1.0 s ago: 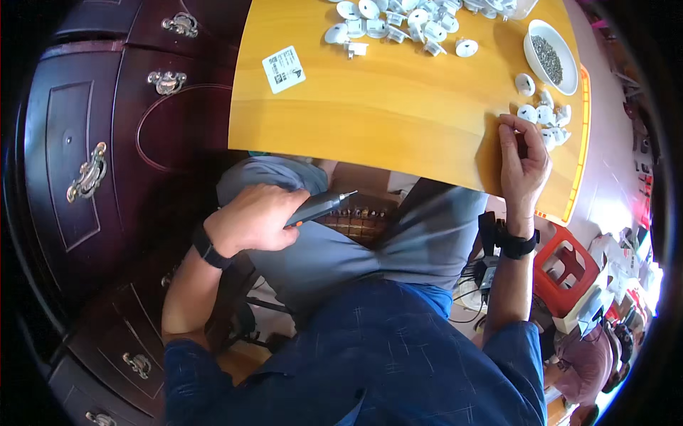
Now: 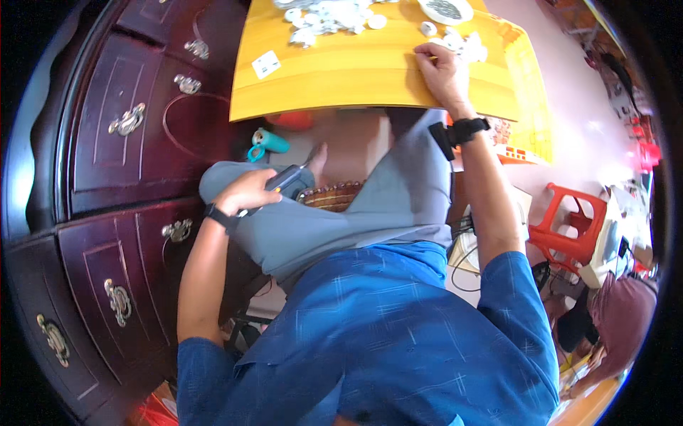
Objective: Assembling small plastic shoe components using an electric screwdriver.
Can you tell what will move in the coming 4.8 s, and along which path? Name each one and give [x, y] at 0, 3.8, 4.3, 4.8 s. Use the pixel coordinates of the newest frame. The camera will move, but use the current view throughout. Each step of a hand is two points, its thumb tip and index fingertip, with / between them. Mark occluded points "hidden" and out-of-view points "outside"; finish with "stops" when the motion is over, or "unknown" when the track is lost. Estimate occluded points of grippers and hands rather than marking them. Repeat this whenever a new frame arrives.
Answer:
right hand: [421, 54]/[419, 51] [406, 64]/[408, 63] [428, 61]/[429, 58] [503, 183]/[494, 179]

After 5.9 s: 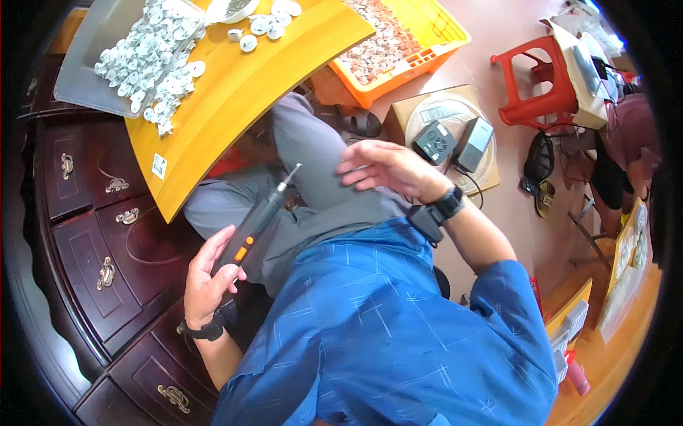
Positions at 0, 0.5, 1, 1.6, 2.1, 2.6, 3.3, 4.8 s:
dark gray electric screwdriver with orange buttons: [252, 227] [310, 217] [291, 195] [284, 212] [280, 220] [268, 225] [267, 225] [335, 139]
left hand: [235, 268]/[230, 229] [287, 250]/[292, 203] [272, 228]/[272, 184] [273, 245]/[271, 204] [266, 252]/[264, 213] [254, 258]/[250, 221] [250, 258]/[244, 219] [326, 151]/[328, 132]
right hand: [364, 144]/[345, 156] [358, 171]/[353, 189] [407, 80]/[400, 92] outside outside [392, 83]/[394, 77] [423, 136]/[416, 125] [486, 184]/[485, 179]

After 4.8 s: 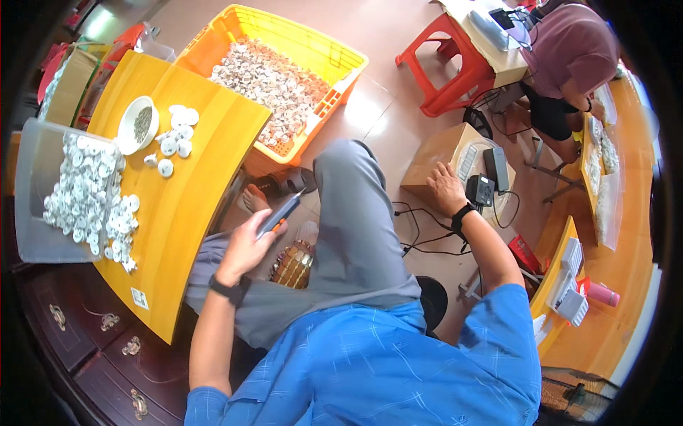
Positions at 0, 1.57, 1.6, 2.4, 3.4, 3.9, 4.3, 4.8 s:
dark gray electric screwdriver with orange buttons: [277, 217] [328, 166] [330, 165] [326, 188] [338, 215] [342, 224] [347, 228] [332, 213]
left hand: [274, 233]/[269, 212] [325, 178]/[321, 164] [326, 178]/[322, 163] [317, 200]/[320, 184] [337, 221]/[333, 218] [335, 231]/[336, 223] [341, 235]/[340, 227] [325, 221]/[327, 209]
right hand: [434, 187]/[431, 181] [368, 164]/[362, 168] [367, 163]/[361, 167] [400, 85]/[391, 90] [402, 54]/[382, 52] [409, 48]/[391, 47] [419, 50]/[403, 47] [410, 52]/[394, 53]

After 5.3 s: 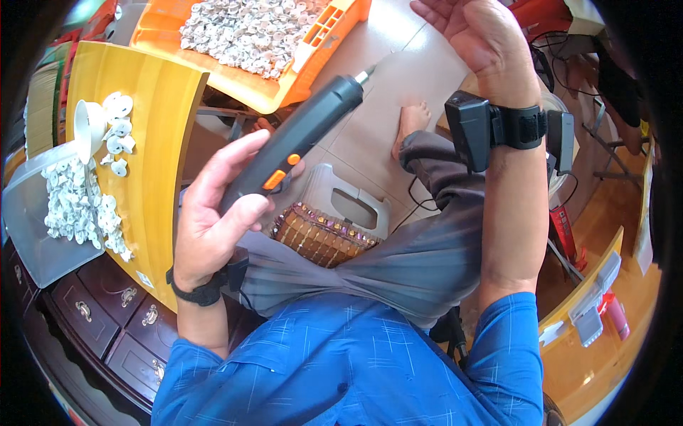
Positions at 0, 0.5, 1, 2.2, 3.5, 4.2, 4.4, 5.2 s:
dark gray electric screwdriver with orange buttons: [292, 143] [292, 115] [305, 136] hidden hidden [310, 180] [291, 131] [314, 107]
left hand: [266, 196]/[261, 132] [269, 168]/[257, 102] [275, 187]/[268, 129] [346, 185]/[352, 172] [351, 200]/[359, 187] [302, 199]/[310, 165] [272, 186]/[267, 130] [291, 191]/[261, 114]
right hand: outside outside outside/[520, 1] outside outside outside outside outside

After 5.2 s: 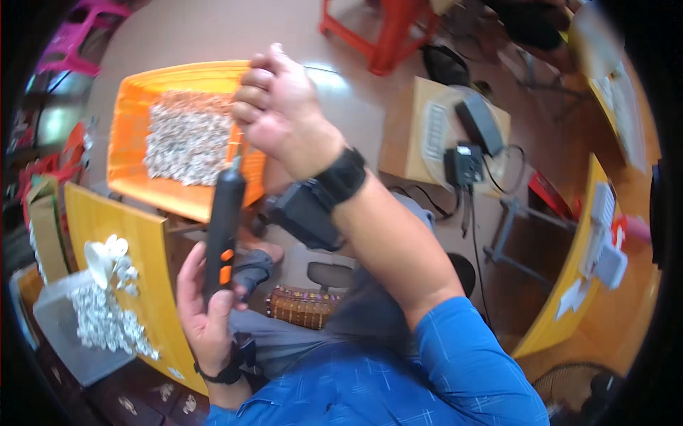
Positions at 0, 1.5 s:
left hand: [225, 290]/[199, 246] [242, 133]/[239, 138]
right hand: [276, 45]/[259, 63] [228, 91]/[203, 114]

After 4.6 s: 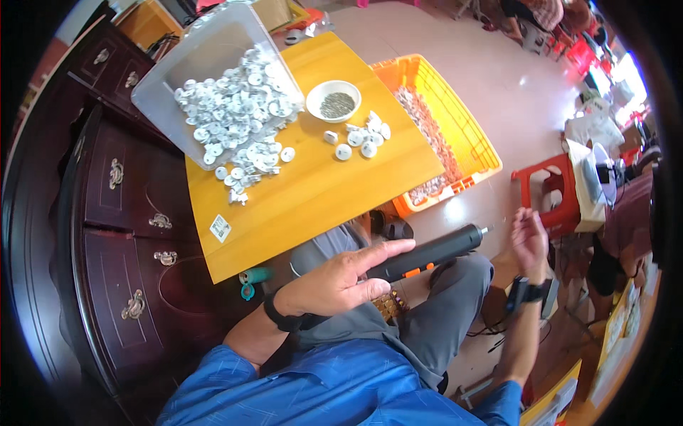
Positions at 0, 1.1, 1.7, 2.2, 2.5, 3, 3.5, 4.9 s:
dark gray electric screwdriver with orange buttons: [427, 255] [349, 289] [300, 339] [308, 342] [311, 340] [312, 340] [310, 334] [328, 306]
left hand: [384, 287]/[408, 239] [335, 320]/[337, 282] [296, 358]/[292, 332] [299, 361]/[300, 339] [300, 359]/[302, 336] [298, 362]/[300, 340] [293, 357]/[296, 336] [311, 320]/[314, 305]
right hand: [535, 213]/[530, 212] [438, 195]/[431, 217] [444, 184]/[445, 195] [459, 146]/[451, 144] [431, 109]/[408, 104] [343, 57]/[340, 67] [481, 162]/[471, 158] [552, 297]/[551, 302]

